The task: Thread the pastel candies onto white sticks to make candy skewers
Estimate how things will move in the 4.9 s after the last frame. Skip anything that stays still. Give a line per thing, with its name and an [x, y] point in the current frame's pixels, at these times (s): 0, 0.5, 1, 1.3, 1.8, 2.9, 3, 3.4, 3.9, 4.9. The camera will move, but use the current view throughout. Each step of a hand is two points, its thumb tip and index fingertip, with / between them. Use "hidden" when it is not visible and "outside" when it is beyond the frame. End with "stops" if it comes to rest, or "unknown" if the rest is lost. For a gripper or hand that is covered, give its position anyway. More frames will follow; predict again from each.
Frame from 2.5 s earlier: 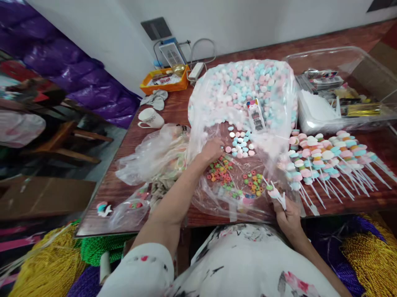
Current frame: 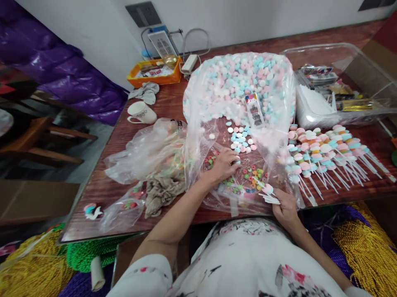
bunch of white sticks: [271, 200] [271, 201] [261, 203] [257, 202] [276, 205] [265, 197] [270, 198] [276, 206] [308, 192] [289, 196]
pink and blue candy skewer: [267, 189] [266, 190] [259, 192] [256, 193] [258, 196] [253, 192] [255, 193] [258, 193] [285, 178] [273, 181]
blue pastel candy: [236, 163] [241, 172] [239, 178] [236, 176] [238, 179] [240, 179] [242, 179] [254, 185] [284, 173] [271, 177]
left hand: [241, 164]/[240, 162] [242, 176]/[238, 167] [240, 184]/[235, 175] [238, 182]/[233, 175] [237, 187]/[240, 185] [240, 186]/[240, 176] [241, 189]/[243, 177] [251, 200]/[257, 186] [241, 186]/[245, 177] [246, 171]/[248, 171]
right hand: [276, 200]/[264, 191] [275, 202]/[263, 192] [270, 206]/[257, 200] [268, 206]/[261, 207] [264, 206]/[260, 212] [255, 200]/[257, 212] [257, 200]/[259, 213] [262, 205]/[263, 216] [282, 190]/[280, 200] [279, 194]/[277, 202]

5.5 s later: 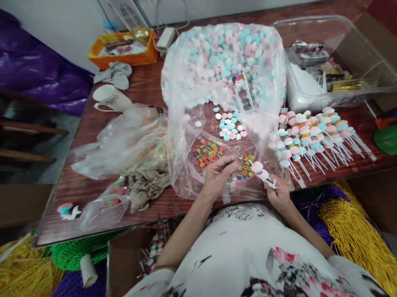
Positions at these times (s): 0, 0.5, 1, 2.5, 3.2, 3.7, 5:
bunch of white sticks: [272, 184] [252, 188] [253, 186] [282, 177] [277, 181] [275, 182] [255, 195]
pink and blue candy skewer: [261, 171] [245, 177] [241, 178] [263, 164] [259, 168] [258, 169] [244, 178]
blue pastel candy: [257, 167] [240, 175] [239, 175] [262, 161] [257, 165] [256, 166] [240, 175]
left hand: [237, 165]/[237, 159] [225, 171]/[225, 166] [228, 176]/[229, 171] [220, 140]/[222, 137] [220, 138]/[223, 133] [225, 124]/[228, 125] [223, 172]/[219, 165]
right hand: [267, 184]/[260, 181] [260, 191]/[249, 186] [254, 189]/[249, 193] [266, 176]/[268, 187] [265, 178]/[261, 183] [265, 180]/[261, 185] [261, 194]/[249, 186]

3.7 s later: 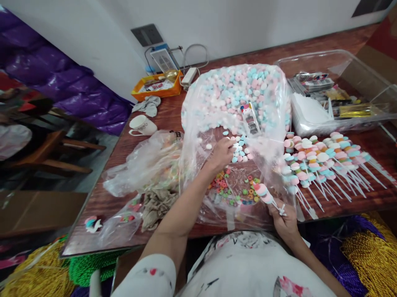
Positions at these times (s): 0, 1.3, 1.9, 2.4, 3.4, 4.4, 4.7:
bunch of white sticks: [282, 210] [261, 224] [260, 228] [259, 228] [253, 207] [312, 163] [296, 176]
pink and blue candy skewer: [264, 194] [247, 206] [246, 207] [241, 209] [235, 194] [302, 151] [284, 165]
blue pastel candy: [262, 191] [245, 200] [245, 202] [241, 202] [237, 193] hidden hidden
white and blue pastel candy: hidden [226, 194] [227, 195] [230, 195] [228, 186] hidden hidden
left hand: [233, 148]/[235, 149] [228, 199]/[224, 191] [230, 202]/[227, 195] [230, 205]/[231, 203] [223, 193]/[222, 182] [226, 203]/[228, 194] [223, 205]/[227, 201]
right hand: [272, 207]/[267, 213] [268, 223]/[254, 213] [266, 224]/[252, 215] [263, 226]/[248, 218] [248, 208]/[248, 219] [328, 174]/[321, 164] [307, 184]/[300, 173]

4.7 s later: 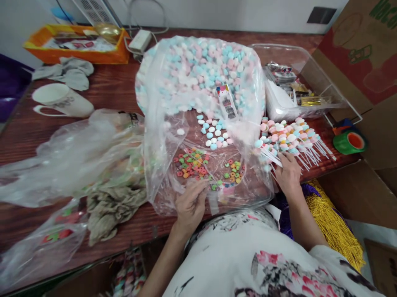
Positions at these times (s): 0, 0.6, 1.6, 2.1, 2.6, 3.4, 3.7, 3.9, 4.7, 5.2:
bunch of white sticks: [272, 157] [310, 131] [261, 183] [264, 181] [274, 180] [267, 187] [246, 190] [242, 192] [250, 196] [247, 193]
pink and blue candy skewer: [262, 147] [302, 121] stops
white and blue candy skewer: hidden hidden hidden [254, 174] [252, 172] [247, 174] [229, 178] [227, 180] [225, 186] [232, 189]
white pastel candy: hidden hidden hidden hidden hidden [223, 151] [212, 167] [210, 168] [211, 171] [222, 178]
left hand: [205, 192]/[210, 186] [208, 196]/[215, 190] [211, 198]/[219, 192] [208, 145]/[207, 150] [207, 130]/[207, 135] [222, 150]/[222, 146] [212, 170]/[210, 163] [209, 173]/[207, 165] [210, 179]/[211, 176] [222, 193]/[231, 185]
right hand: [280, 162]/[274, 153] [311, 140]/[308, 138] [252, 186]/[245, 178] [255, 183]/[249, 188] [254, 182]/[249, 179] [253, 187]/[246, 181] [247, 194]/[233, 185] [246, 196]/[232, 186] [236, 199]/[228, 196] [232, 197]/[229, 204]

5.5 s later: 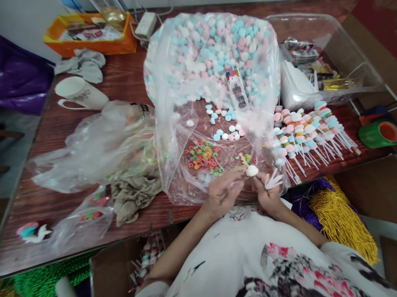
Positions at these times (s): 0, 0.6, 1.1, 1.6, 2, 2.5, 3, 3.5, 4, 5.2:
bunch of white sticks: [274, 181] [284, 176] [261, 189] [250, 192] [257, 195] [252, 188] [264, 185] [275, 179] [277, 177] [274, 178]
white and blue candy skewer: [252, 171] [265, 164] [252, 173] [245, 177] [243, 181] [243, 178] [251, 175] [264, 167] stops
white pastel candy: [252, 171] [265, 165] [252, 173] [245, 177] [244, 181] [244, 177] [251, 176] [265, 168] stops
left hand: [239, 185]/[244, 173] [243, 158]/[246, 160] [230, 165]/[230, 163] [230, 184]/[239, 183] [221, 175]/[217, 171] [230, 180]/[232, 181] [248, 176]/[245, 161] [211, 122]/[212, 122] [206, 115]/[213, 109] [219, 118]/[219, 110]
right hand: [254, 179]/[252, 185] [268, 174]/[263, 177] [265, 188]/[254, 177] [260, 192]/[247, 183] [257, 193]/[245, 187] [259, 190]/[245, 182] [257, 184]/[248, 185] [270, 176]/[264, 178] [269, 177]/[262, 171] [271, 177]/[262, 170]

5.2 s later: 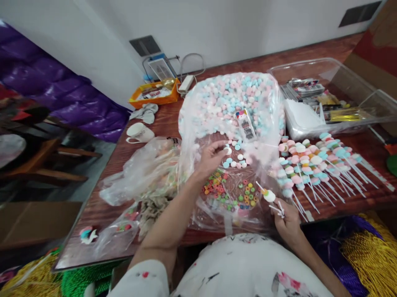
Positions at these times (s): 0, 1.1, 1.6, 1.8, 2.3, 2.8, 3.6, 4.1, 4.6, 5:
bunch of white sticks: [280, 211] [255, 222] [251, 221] [248, 218] [255, 213] [250, 217] [289, 203] [277, 216] [253, 222] [244, 220]
white and blue candy skewer: [268, 196] [250, 206] [241, 208] [238, 208] [240, 202] [242, 205] [271, 193] [265, 199] [237, 205] [227, 208]
white pastel candy: [269, 196] [251, 206] [243, 208] [240, 208] [243, 203] [245, 205] [274, 196] [269, 203] [246, 206] [239, 207]
light blue pastel candy: [228, 149] [227, 191] [227, 192] [231, 192] [227, 193] [232, 198] [269, 189] [262, 197] [238, 202] [232, 204]
left hand: [229, 150]/[229, 143] [228, 198]/[224, 191] [225, 201]/[228, 200] [229, 204]/[234, 203] [228, 199]/[225, 195] [234, 205]/[235, 195] [246, 194]/[252, 188] [253, 198]/[256, 198] [218, 203]/[216, 196] [209, 207]/[204, 200]
right hand: [277, 209]/[268, 200] [264, 224]/[250, 211] [253, 223]/[243, 224] [246, 222]/[243, 230] [249, 216]/[247, 224] [255, 220]/[243, 217] [274, 204]/[276, 215] [274, 214]/[265, 209] [255, 219]/[244, 217] [251, 220]/[238, 211]

